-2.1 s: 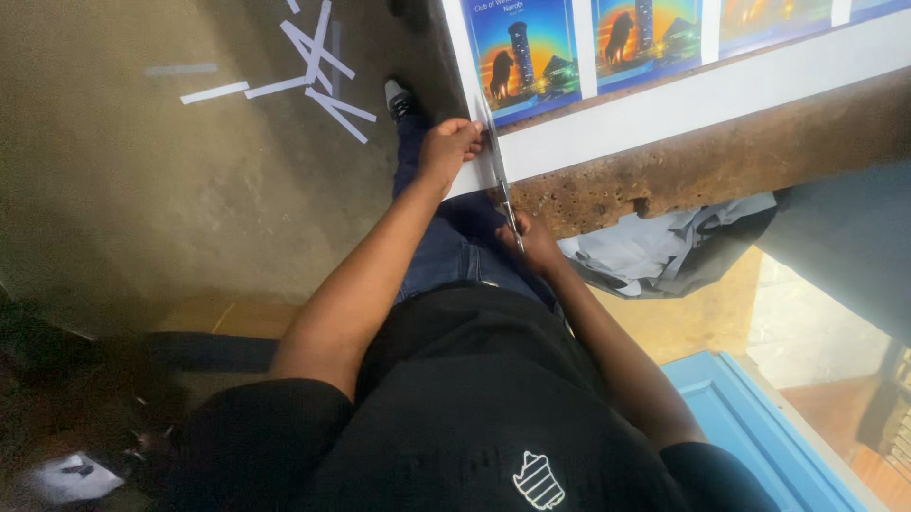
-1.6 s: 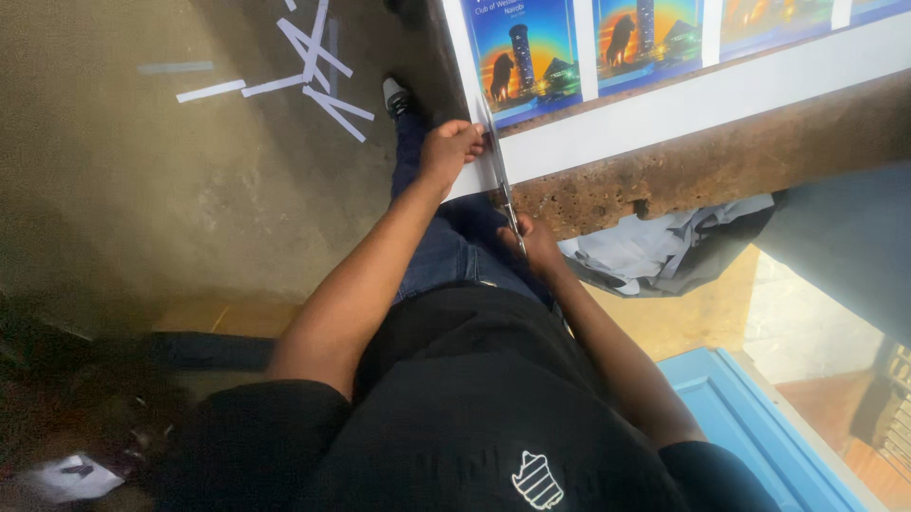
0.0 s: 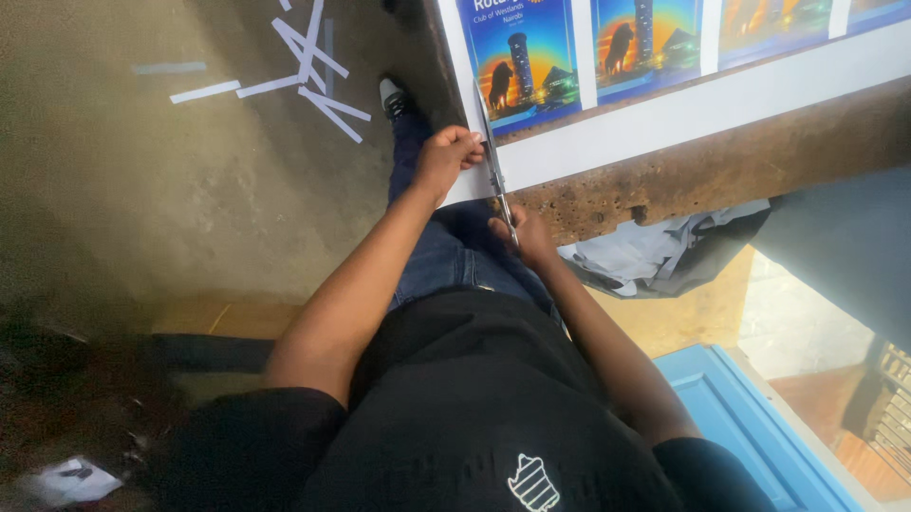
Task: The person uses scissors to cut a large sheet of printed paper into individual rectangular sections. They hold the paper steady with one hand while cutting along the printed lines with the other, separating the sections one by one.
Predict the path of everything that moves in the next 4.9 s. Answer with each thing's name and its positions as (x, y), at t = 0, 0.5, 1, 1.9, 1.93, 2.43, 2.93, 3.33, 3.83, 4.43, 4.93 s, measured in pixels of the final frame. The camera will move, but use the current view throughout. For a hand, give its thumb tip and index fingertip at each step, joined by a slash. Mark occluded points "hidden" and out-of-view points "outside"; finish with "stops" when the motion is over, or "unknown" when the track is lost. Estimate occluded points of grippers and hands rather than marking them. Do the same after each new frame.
metal scissors: (495, 166) (492, 155) (488, 139) (485, 125) (484, 125) (480, 105) (476, 92) (478, 90) (478, 93) (482, 107) (484, 110)
left hand: (481, 137)/(479, 142) (480, 138)/(477, 144) (476, 141)/(474, 147) (477, 142)/(476, 147) (477, 142)/(476, 147) (475, 143)/(475, 149) (475, 142)/(479, 150) (475, 142)/(478, 150) (432, 26)/(427, 26) outside (448, 15)/(443, 20)
right hand: (488, 223)/(504, 226) (484, 205)/(499, 212) (480, 187)/(495, 195) (470, 163)/(489, 171) (470, 163)/(489, 171) (467, 150)/(483, 157) (461, 138)/(482, 148) (466, 138)/(483, 147) (473, 141)/(480, 147) (475, 152)/(482, 161) (474, 151)/(484, 164)

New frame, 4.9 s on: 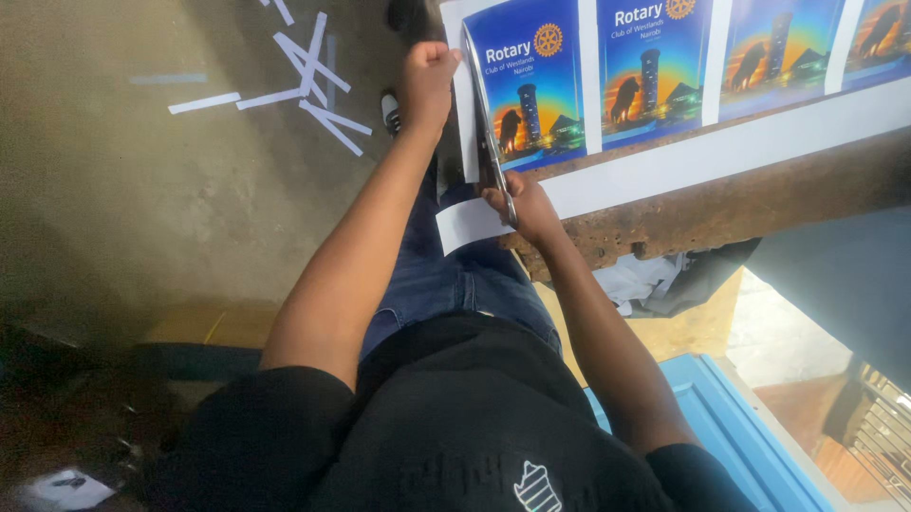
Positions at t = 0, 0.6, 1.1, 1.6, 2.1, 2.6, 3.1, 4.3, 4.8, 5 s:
metal scissors: (491, 146) (487, 135) (483, 122) (482, 123) (483, 123) (483, 167) (509, 215) (502, 196) (714, 234) (786, 234)
short white paper strip: (464, 108) (464, 101) (463, 100) (463, 99) (463, 100) (309, 127) (334, 131) stops
long wide white paper strip: (672, 164) (672, 164) (672, 164) (672, 164) (672, 164) (672, 164) (672, 164) (672, 164) (685, 163) (697, 169)
left hand: (457, 52)/(452, 55) (442, 11)/(436, 44) (442, 18)/(443, 39) (442, 21)/(443, 40) (439, 23)/(440, 41) (298, 128)/(296, 130) (329, 175)/(326, 168) (429, 187)/(420, 169) (463, 222)/(459, 212) (459, 230)/(455, 222)
right hand: (481, 188)/(490, 197) (480, 181)/(483, 186) (476, 169)/(478, 178) (477, 170)/(481, 176) (480, 171)/(487, 179) (485, 230)/(499, 228) (511, 268)/(514, 253) (479, 245)/(480, 248) (672, 259)/(660, 270) (737, 265)/(729, 264)

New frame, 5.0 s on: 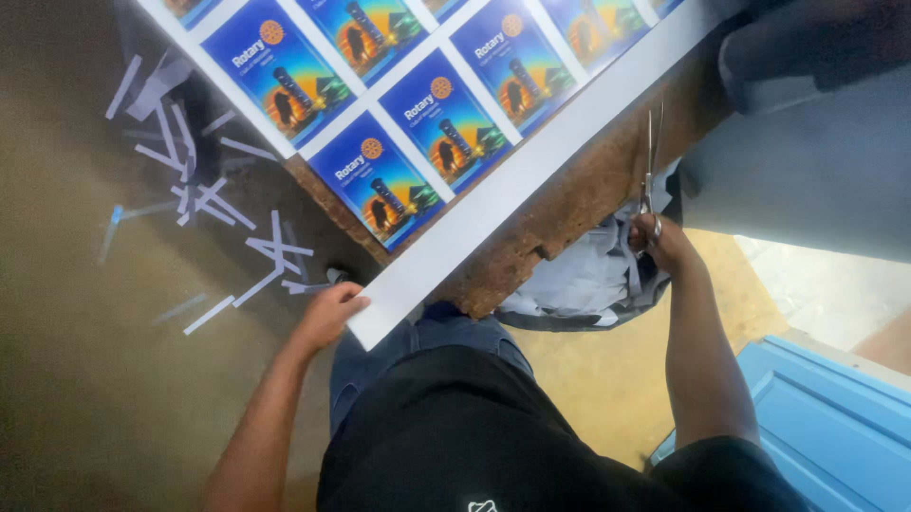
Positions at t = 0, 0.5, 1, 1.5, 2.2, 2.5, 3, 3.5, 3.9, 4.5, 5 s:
metal scissors: (648, 185) (683, 91) (673, 98) (561, 170) (361, 272) (344, 276) (387, 255) (361, 217) (350, 210) stops
long wide white paper strip: (524, 174) (520, 181) (499, 194) (339, 302) (264, 381) (244, 321) (263, 270) stops
left hand: (369, 299)/(370, 297) (358, 303)/(359, 309) (340, 311)/(337, 327) (216, 432)/(206, 442) (203, 404)/(206, 407) (168, 339)/(168, 343) (269, 255)/(273, 253) (321, 177)/(319, 177) (312, 167)/(314, 171) (304, 166)/(310, 172) (305, 166)/(309, 172)
right hand: (632, 226)/(627, 229) (671, 137)/(667, 139) (660, 136)/(666, 148) (556, 210)/(560, 211) (380, 315)/(391, 309) (351, 318)/(368, 315) (388, 290)/(404, 300) (378, 253)/(388, 260) (354, 241)/(368, 245) stops

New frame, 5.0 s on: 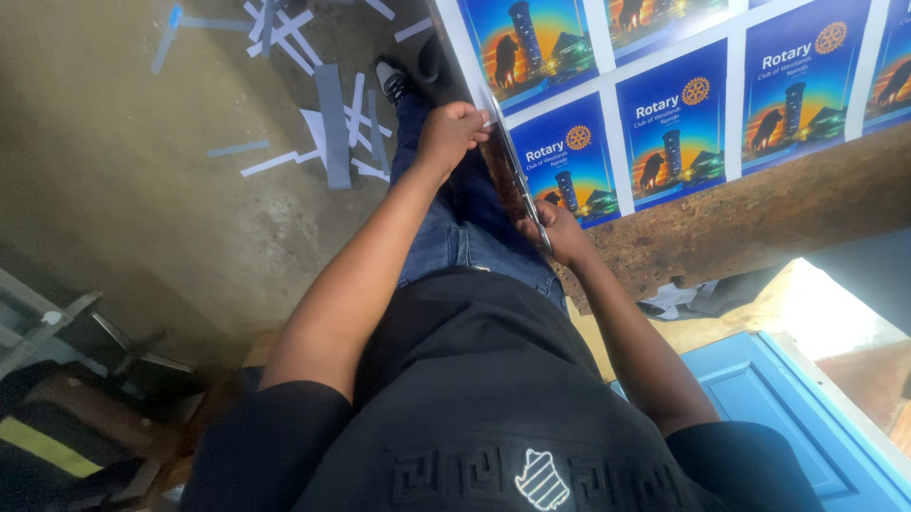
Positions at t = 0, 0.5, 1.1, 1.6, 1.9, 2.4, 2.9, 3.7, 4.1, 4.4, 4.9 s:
metal scissors: (520, 181) (518, 180) (514, 172) (509, 161) (509, 160) (503, 142) (496, 120) (487, 99) (486, 97) (480, 85) (478, 74)
right hand: (517, 223)/(526, 225) (515, 222)/(527, 228) (510, 221)/(525, 226) (505, 206)/(517, 211) (504, 204)/(516, 208) (499, 185)/(513, 191) (492, 166)/(505, 171) (477, 143)/(495, 151) (480, 138)/(496, 145) (468, 122)/(486, 129) (468, 112)/(485, 121)

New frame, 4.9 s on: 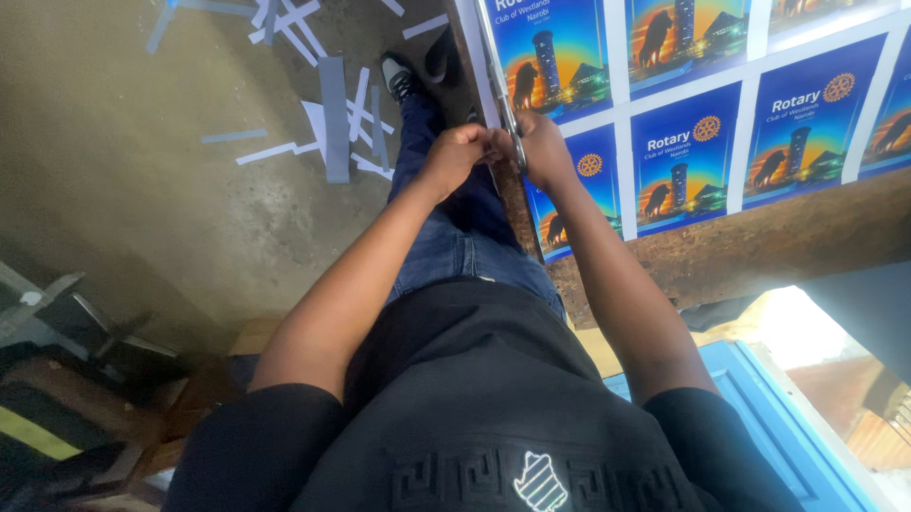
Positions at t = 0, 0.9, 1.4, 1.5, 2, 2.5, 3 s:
metal scissors: (503, 92) (500, 87) (502, 71) (502, 69) (504, 61) (505, 63) (502, 72)
short white paper strip: (478, 71) (477, 67) (393, 87) (366, 121) hidden hidden hidden
left hand: (502, 142)/(504, 145) (505, 139)/(506, 143) (425, 149)/(427, 145) (393, 156)/(395, 151) (334, 141)/(322, 134) (373, 38)/(374, 33) outside

